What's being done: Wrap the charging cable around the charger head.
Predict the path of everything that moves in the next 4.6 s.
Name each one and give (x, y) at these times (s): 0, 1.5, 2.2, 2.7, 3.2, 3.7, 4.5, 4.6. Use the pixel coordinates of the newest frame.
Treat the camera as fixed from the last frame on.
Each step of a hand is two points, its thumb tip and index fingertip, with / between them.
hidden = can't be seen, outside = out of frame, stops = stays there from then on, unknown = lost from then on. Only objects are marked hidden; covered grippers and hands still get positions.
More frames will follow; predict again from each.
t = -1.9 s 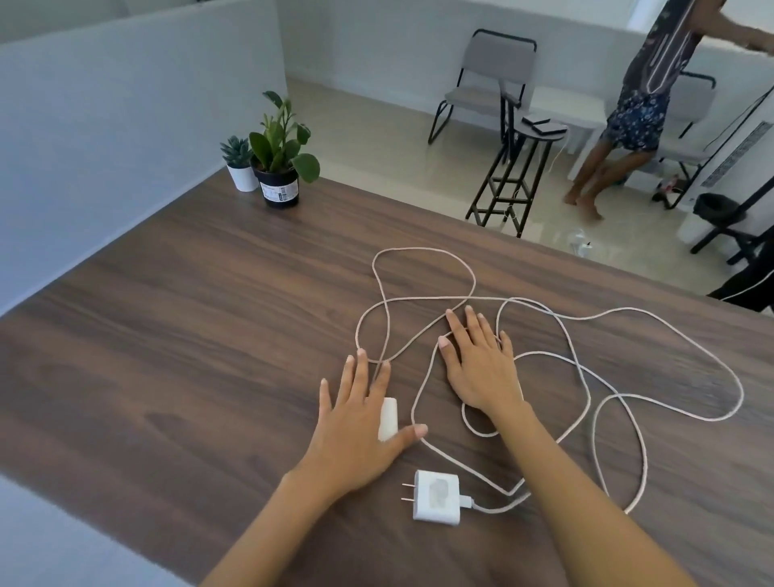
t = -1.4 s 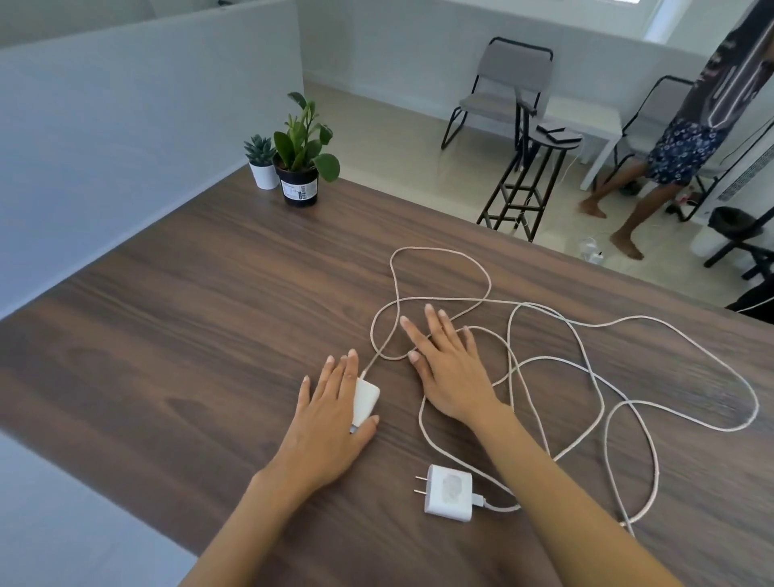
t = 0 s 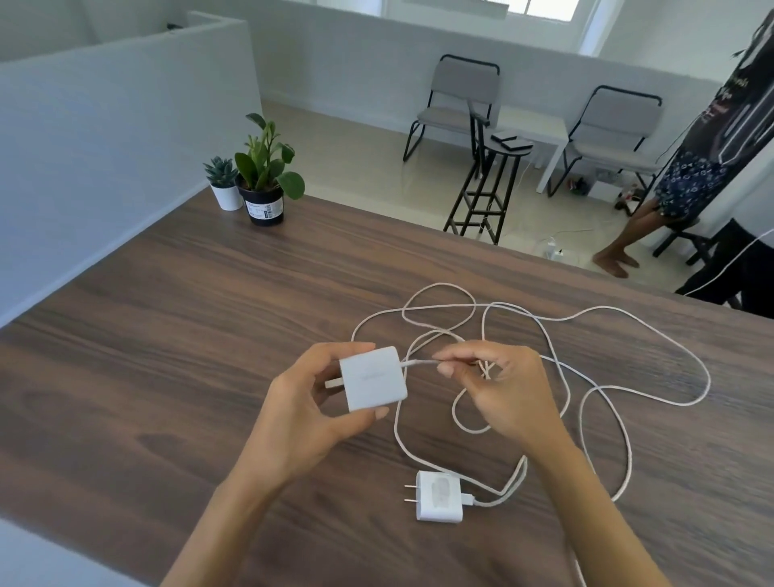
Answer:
large white charger head: (373, 379) (383, 305) (401, 341) (437, 398) (431, 368) (398, 320) (402, 310) (410, 318)
white charging cable: (450, 362) (450, 369) (445, 373) (468, 340) (484, 370) (452, 381) (446, 390) (450, 381)
left hand: (388, 418)/(374, 351) (389, 342)/(372, 288) (399, 375)/(393, 317) (428, 433)/(436, 369) (424, 411)/(426, 342) (403, 353)/(388, 296) (403, 343)/(392, 291) (407, 354)/(402, 299)
right hand: (438, 367)/(434, 361) (443, 370)/(438, 364) (443, 367)/(431, 369) (465, 339)/(460, 337) (455, 353)/(447, 347) (451, 383)/(433, 369) (449, 391)/(443, 395) (452, 382)/(440, 384)

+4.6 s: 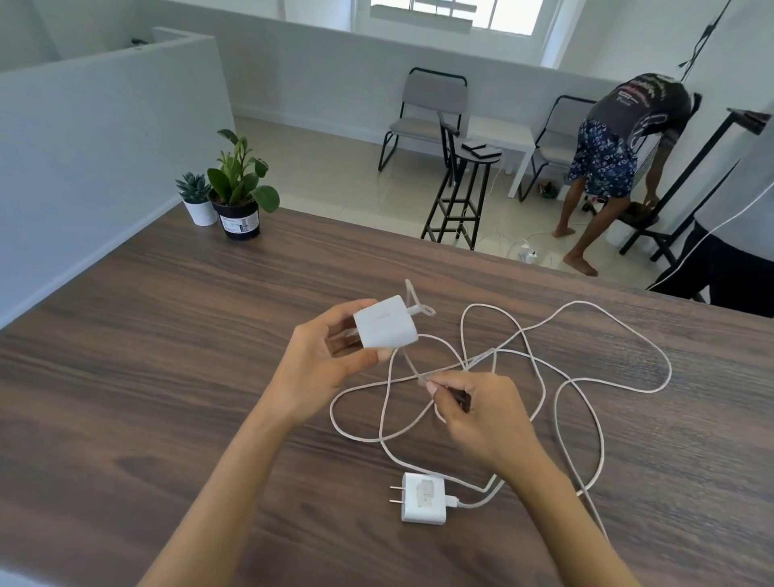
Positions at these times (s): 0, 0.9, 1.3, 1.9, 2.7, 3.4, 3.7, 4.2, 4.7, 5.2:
large white charger head: (386, 323) (374, 321) (374, 330) (391, 333) (417, 379) (416, 351) (416, 352) (384, 314) (376, 267) (415, 283)
white charging cable: (427, 381) (425, 393) (432, 387) (408, 409) (444, 344) (458, 343) (452, 365) (427, 381) (441, 346) (477, 234)
small white charger with cord: (423, 499) (423, 499) (423, 499) (423, 499) (423, 499) (423, 499) (423, 499) (423, 499) (467, 520) (515, 491)
left hand: (385, 358)/(378, 306) (376, 351)/(366, 297) (373, 359)/(367, 305) (390, 365)/(384, 312) (409, 410)/(417, 349) (414, 391)/(413, 323) (414, 389)/(410, 324) (389, 339)/(372, 291) (379, 294)/(362, 239) (404, 313)/(416, 251)
right hand: (430, 383)/(419, 386) (431, 395)/(413, 380) (440, 386)/(420, 376) (418, 408)/(392, 401) (446, 333)/(440, 339) (433, 354)/(422, 348) (430, 364)/(422, 355) (428, 387)/(422, 386) (444, 353)/(434, 357) (472, 232)/(469, 243)

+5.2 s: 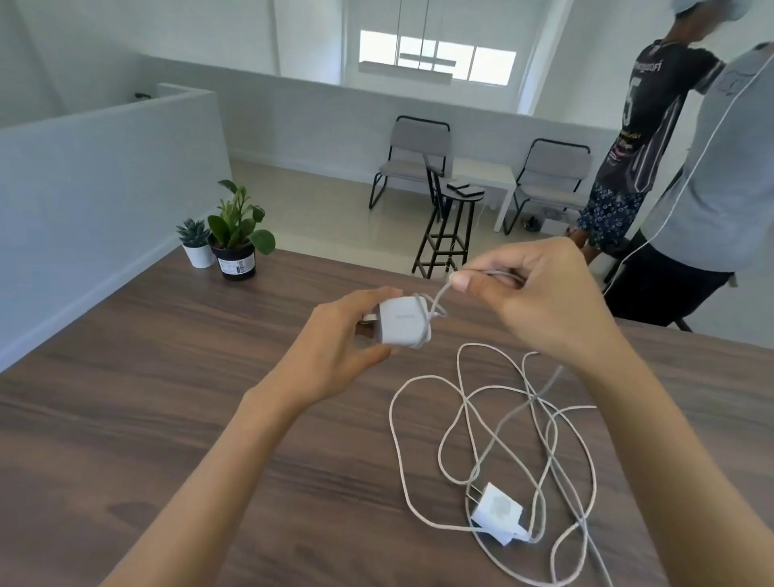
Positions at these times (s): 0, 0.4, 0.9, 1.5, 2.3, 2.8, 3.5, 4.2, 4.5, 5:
large white charger head: (403, 321) (432, 355) (440, 363) (409, 327) (385, 322) (414, 354) (450, 397) (406, 317) (415, 296) (458, 323)
white charging cable: (455, 277) (464, 276) (461, 303) (439, 356) (441, 390) (453, 348) (461, 266) (448, 351) (442, 396) (474, 423)
small white charger with cord: (497, 513) (500, 516) (500, 516) (500, 516) (503, 534) (504, 533) (498, 519) (510, 529) stops
left hand: (393, 349)/(403, 291) (424, 384)/(433, 321) (432, 395)/(431, 329) (403, 371)/(388, 301) (392, 349)/(366, 301) (409, 382)/(404, 328) (437, 425)/(440, 361) (403, 353)/(389, 290) (414, 325)/(398, 274) (456, 348)/(443, 298)
right hand: (450, 275)/(448, 285) (452, 275)/(454, 279) (460, 299)/(455, 298) (428, 356)/(419, 359) (440, 392)/(470, 419) (453, 351)/(448, 352) (457, 264)/(458, 251) (450, 355)/(449, 348) (437, 400)/(441, 383) (472, 428)/(468, 416)

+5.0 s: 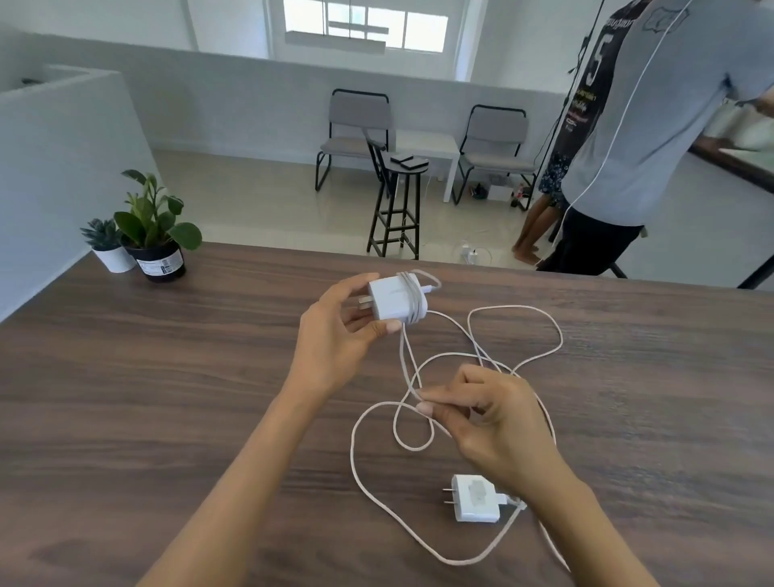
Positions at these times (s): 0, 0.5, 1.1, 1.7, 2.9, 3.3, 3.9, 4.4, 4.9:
large white charger head: (397, 298) (411, 354) (427, 383) (384, 301) (408, 369) (415, 353) (346, 290) (386, 350) (417, 369)
white charging cable: (420, 397) (437, 336) (451, 297) (395, 382) (435, 277) (417, 299) (389, 395) (413, 341) (417, 305)
small white charger with cord: (475, 497) (466, 493) (487, 444) (505, 431) (467, 471) (472, 451) (461, 479) (464, 494) (464, 494)
left hand: (398, 323)/(380, 274) (407, 383)/(404, 326) (411, 410)/(415, 339) (383, 330)/(366, 279) (401, 397)/(399, 342) (405, 390)/(394, 319) (349, 315)/(321, 267) (380, 382)/(374, 325) (404, 404)/(401, 335)
right hand: (418, 402)/(414, 391) (434, 332)/(434, 339) (450, 290)/(449, 289) (396, 387)/(393, 375) (437, 269)/(436, 273) (418, 297)/(417, 290) (391, 403)/(383, 391) (414, 340)/(409, 338) (415, 298)/(416, 285)

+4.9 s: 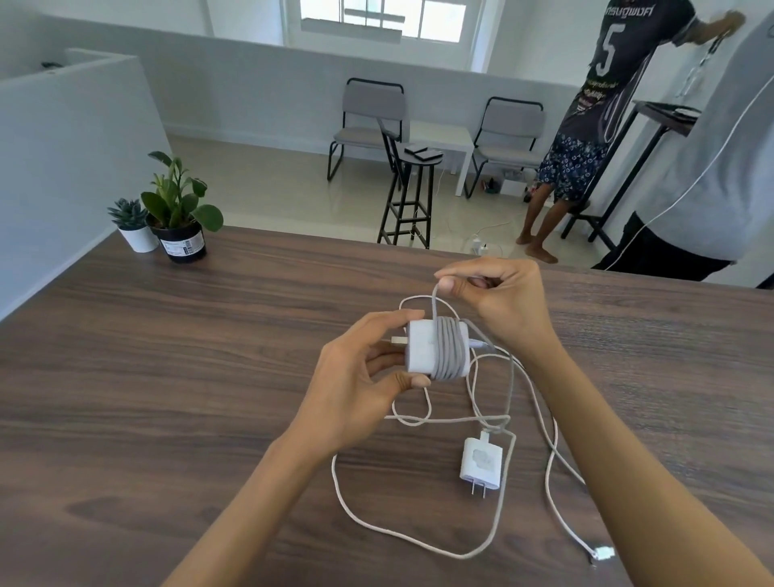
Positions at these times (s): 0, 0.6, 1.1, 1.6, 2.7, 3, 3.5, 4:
large white charger head: (437, 347) (367, 254) (384, 278) (428, 336) (455, 383) (445, 368) (398, 260) (404, 291)
white charging cable: (438, 287) (419, 354) (416, 364) (437, 287) (444, 287) (445, 294) (410, 344) (418, 364)
small white charger with cord: (481, 462) (478, 423) (489, 448) stops
left hand: (423, 381)/(422, 315) (365, 280)/(342, 236) (385, 300)/(364, 257) (421, 365)/(416, 309) (442, 412)/(447, 342) (428, 402)/(426, 330) (393, 281)/(376, 239) (401, 314)/(382, 267)
right hand: (436, 280)/(438, 267) (423, 358)/(422, 349) (427, 365)/(417, 359) (445, 272)/(437, 273) (446, 273)/(443, 270) (445, 286)/(446, 279) (432, 346)/(416, 341) (424, 362)/(417, 368)

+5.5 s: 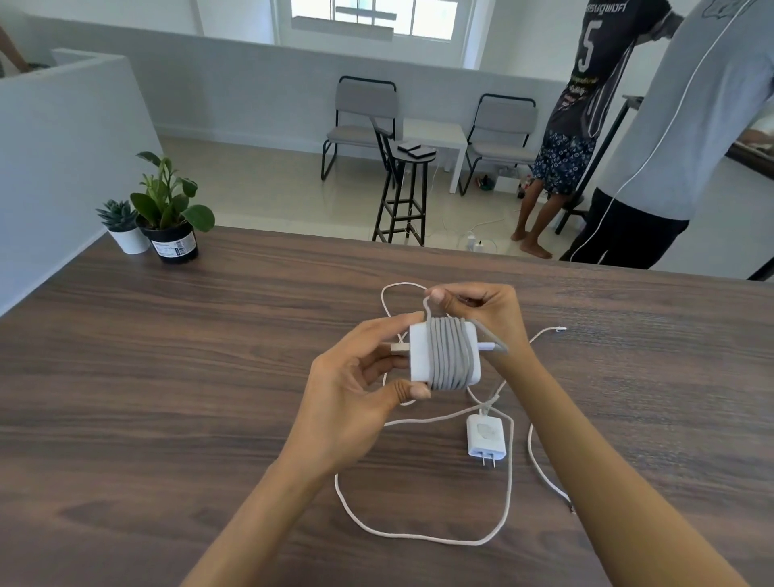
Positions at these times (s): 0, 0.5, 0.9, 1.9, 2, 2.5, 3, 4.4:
large white charger head: (444, 353) (399, 303) (377, 292) (423, 328) (436, 338) (454, 357) (444, 352) (416, 360)
white charging cable: (429, 299) (406, 354) (394, 393) (431, 310) (432, 296) (440, 276) (429, 311) (433, 333)
left hand: (427, 390)/(425, 315) (395, 331)/(374, 282) (373, 309)/(356, 277) (419, 360)/(410, 303) (428, 369)/(424, 309) (440, 388)/(437, 319) (438, 390)/(419, 317) (409, 386)/(399, 327)
right hand: (433, 299)/(430, 294) (400, 358)/(402, 354) (397, 398)/(392, 389) (424, 297)/(432, 298) (426, 278)/(433, 281) (434, 259)/(436, 257) (434, 306)/(433, 301) (428, 321)/(430, 323)

